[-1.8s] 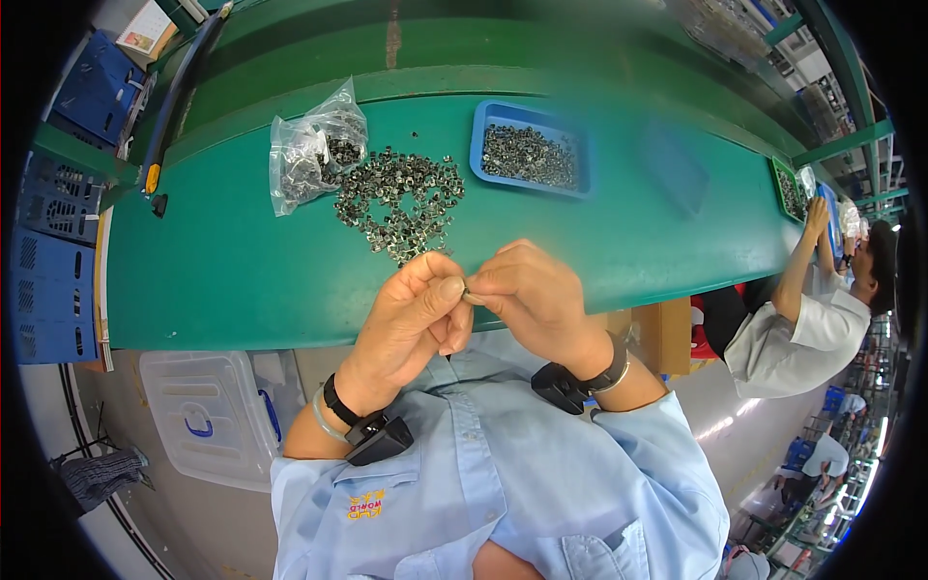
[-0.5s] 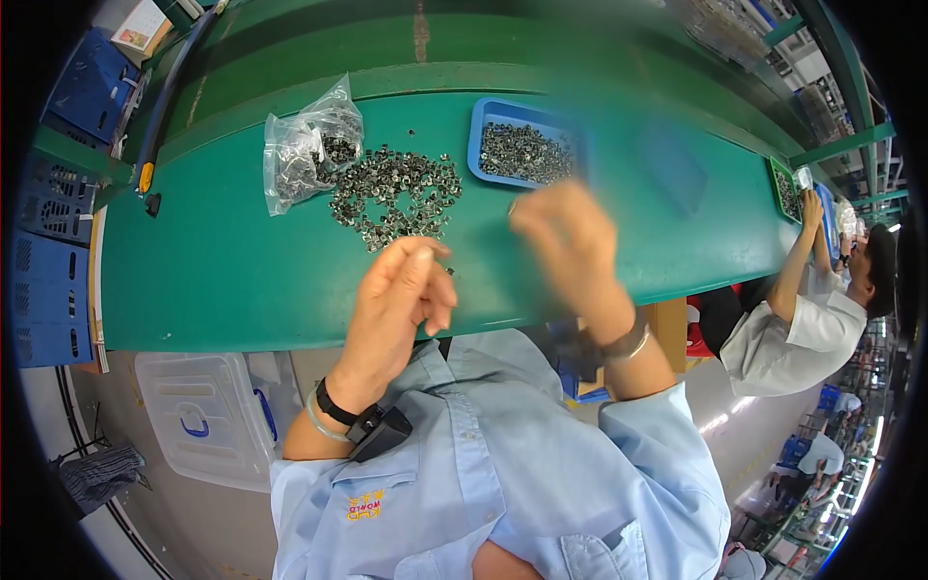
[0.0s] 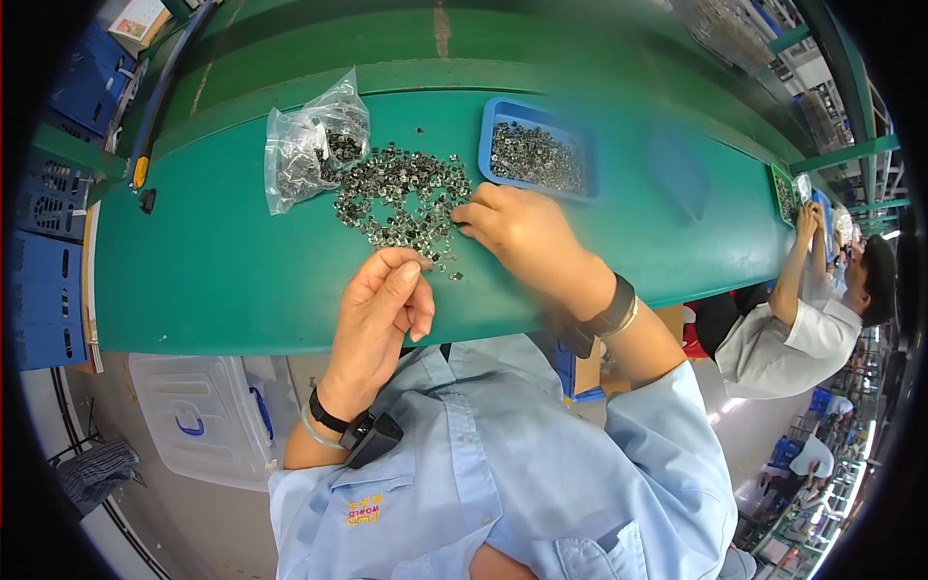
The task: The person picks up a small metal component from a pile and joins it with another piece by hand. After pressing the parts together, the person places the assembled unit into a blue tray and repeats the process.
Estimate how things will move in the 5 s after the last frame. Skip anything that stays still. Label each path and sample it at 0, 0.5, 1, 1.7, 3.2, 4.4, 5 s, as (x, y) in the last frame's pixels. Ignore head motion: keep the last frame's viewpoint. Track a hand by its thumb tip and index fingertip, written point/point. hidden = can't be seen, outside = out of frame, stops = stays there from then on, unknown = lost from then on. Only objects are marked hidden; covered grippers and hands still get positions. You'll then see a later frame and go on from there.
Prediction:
small black metal clip: (457, 223) (468, 266) (505, 293) (512, 302) (514, 310) (533, 303) (572, 217)
left hand: (407, 265)/(425, 266) (457, 271)/(466, 270) (490, 288)/(505, 296) (499, 299)/(504, 301) (504, 304)/(502, 314) (520, 305)/(523, 309) (486, 275)/(496, 277)
right hand: (475, 228)/(471, 215) (480, 275)/(478, 262) (512, 300)/(519, 288) (516, 313)/(522, 301) (521, 320)/(528, 311) (534, 311)/(544, 301) (571, 235)/(578, 225)

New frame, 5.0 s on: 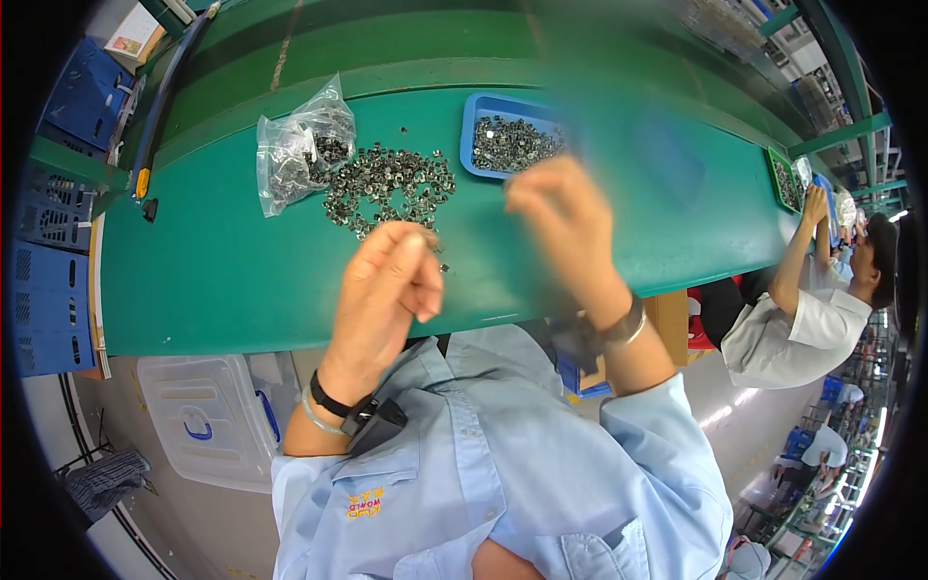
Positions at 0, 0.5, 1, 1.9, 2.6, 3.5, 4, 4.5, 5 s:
small black metal clip: (444, 268) (414, 250) (420, 246) (427, 271) (439, 271) (457, 280) (455, 285) (457, 273) (524, 144)
left hand: (418, 241)/(431, 245) (342, 238)/(357, 239) (410, 246)/(419, 246) (412, 267)/(429, 274) (423, 262)/(436, 267) (433, 267)/(444, 278) (439, 274)/(442, 278) (437, 267)/(447, 277) (365, 244)/(383, 241)
right hand: (508, 201)/(515, 191) (433, 252)/(429, 238) (437, 260)/(429, 245) (440, 282)/(438, 266) (447, 280)/(449, 270) (463, 290)/(468, 278) (458, 293)/(463, 282) (461, 283)/(468, 272) (530, 163)/(535, 149)

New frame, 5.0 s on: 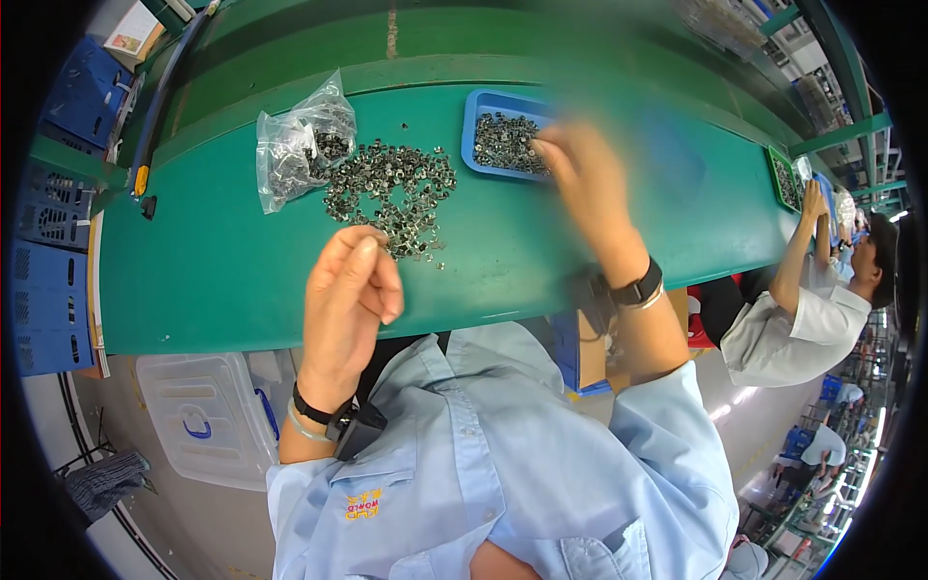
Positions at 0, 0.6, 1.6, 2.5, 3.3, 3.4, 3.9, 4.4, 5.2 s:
small black metal clip: hidden (424, 234) (449, 279) (451, 269) (461, 287) (460, 287) (462, 282) (473, 272) hidden
left hand: (370, 244)/(389, 240) (380, 241)/(391, 242) (431, 271)/(448, 276) (435, 262)/(439, 276) (445, 275)/(447, 284) (445, 273)/(448, 284) (441, 263)/(454, 284) (458, 259)/(463, 272) (347, 246)/(362, 249)
right hand: (538, 160)/(543, 146) (436, 244)/(434, 227) (462, 289)/(464, 277) (462, 281)/(463, 270) (466, 293)/(469, 283) (464, 293)/(470, 282) (465, 287)/(471, 279) (474, 282)/(482, 270) (440, 265)/(432, 252)

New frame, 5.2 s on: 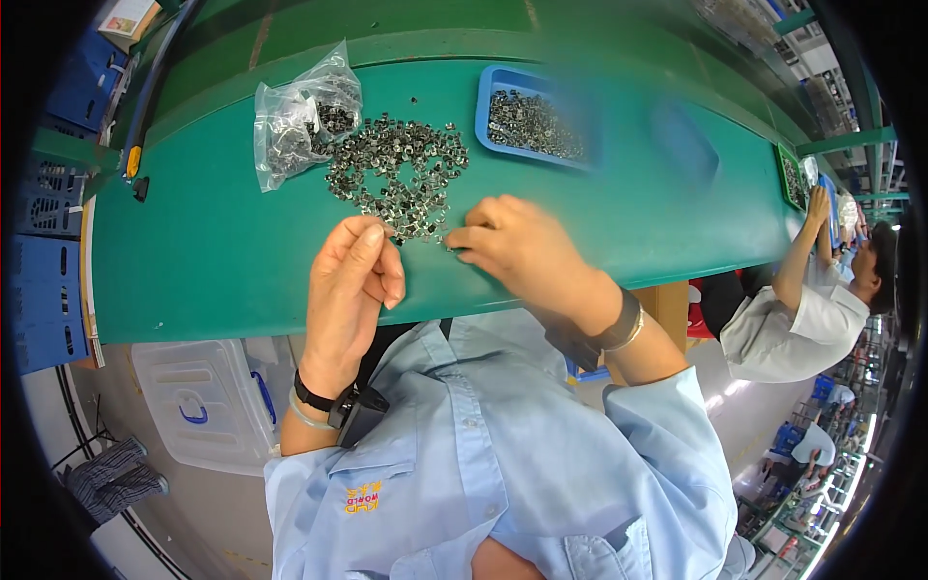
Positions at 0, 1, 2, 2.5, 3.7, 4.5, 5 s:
small black metal clip: (451, 246) (493, 263) (505, 263) (520, 283) (559, 199) hidden hidden
small silver metal piece: hidden hidden hidden hidden hidden (413, 217) (429, 234)
left hand: (372, 229)/(389, 233) (474, 251)/(489, 258) (491, 256)/(490, 265) (500, 268)/(505, 278) (459, 222)/(476, 236) (396, 216)/(410, 217) (410, 236)/(421, 232)
right hand: (473, 253)/(466, 238) (496, 274)/(503, 255) (512, 275)/(516, 264) (520, 292)/(531, 277) (564, 208)/(570, 196) (463, 201)/(462, 190) (463, 211)/(467, 199)

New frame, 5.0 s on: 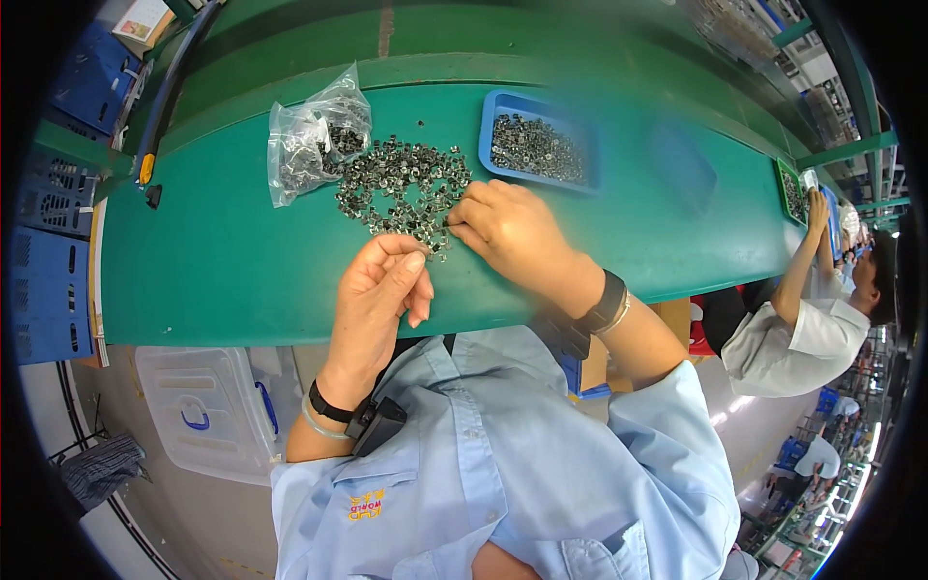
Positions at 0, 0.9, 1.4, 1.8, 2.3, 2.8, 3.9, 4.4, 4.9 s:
small black metal clip: hidden (466, 215) (455, 234) (462, 261) (461, 268) (471, 276) (494, 277) (501, 297) (505, 306)
small silver metal piece: (431, 252) (437, 251) (438, 247) (460, 261) (460, 268) (469, 276) hidden (501, 297) (506, 299)
left hand: (413, 254)/(424, 250) (423, 253)/(431, 247) (425, 251)/(435, 248) (448, 254)/(461, 258) (447, 266)/(462, 265) unknown
right hand: (462, 231)/(465, 220) (477, 222)/(478, 211) (464, 245)/(466, 227) (471, 273)/(475, 253) (471, 282)/(475, 260) (480, 283)/(487, 269) (502, 286)/(506, 274) (509, 304)/(513, 291) (508, 312)/(514, 299)

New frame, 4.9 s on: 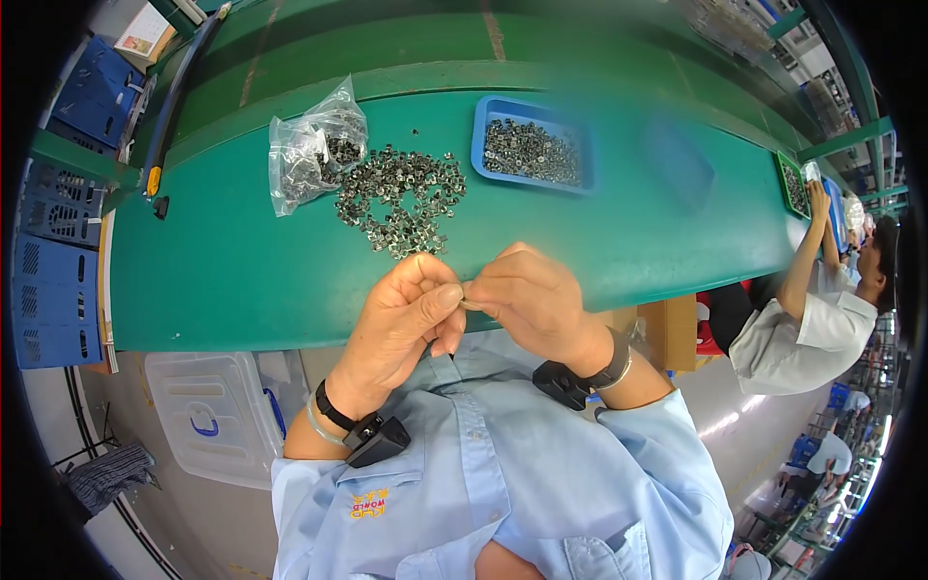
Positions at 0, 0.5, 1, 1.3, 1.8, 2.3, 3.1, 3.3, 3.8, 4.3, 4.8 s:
small black metal clip: (463, 297) (470, 293) (498, 274) (578, 143) hidden hidden hidden hidden hidden hidden hidden
small black metal clip: hidden hidden hidden hidden (436, 187) (413, 232) (449, 273) (446, 274) (437, 273) (443, 280) (453, 284)
left hand: (448, 283)/(451, 291) (449, 273)/(460, 290) (490, 257)/(496, 269) (454, 227)/(467, 235) (379, 228)/(393, 232) (391, 237)/(410, 237) (433, 266)/(449, 270) (431, 269)/(445, 278) (422, 265)/(442, 279) (427, 274)/(443, 279) (439, 275)/(447, 284)
right hand: (468, 305)/(468, 290) (473, 301)/(477, 288) (502, 278)/(507, 265) (578, 153)/(581, 142) (447, 194)/(449, 183) (422, 242)/(424, 224) (456, 282)/(457, 265) (458, 282)/(457, 268) (451, 283)/(449, 271) (454, 286)/(455, 273) (462, 290)/(463, 280)

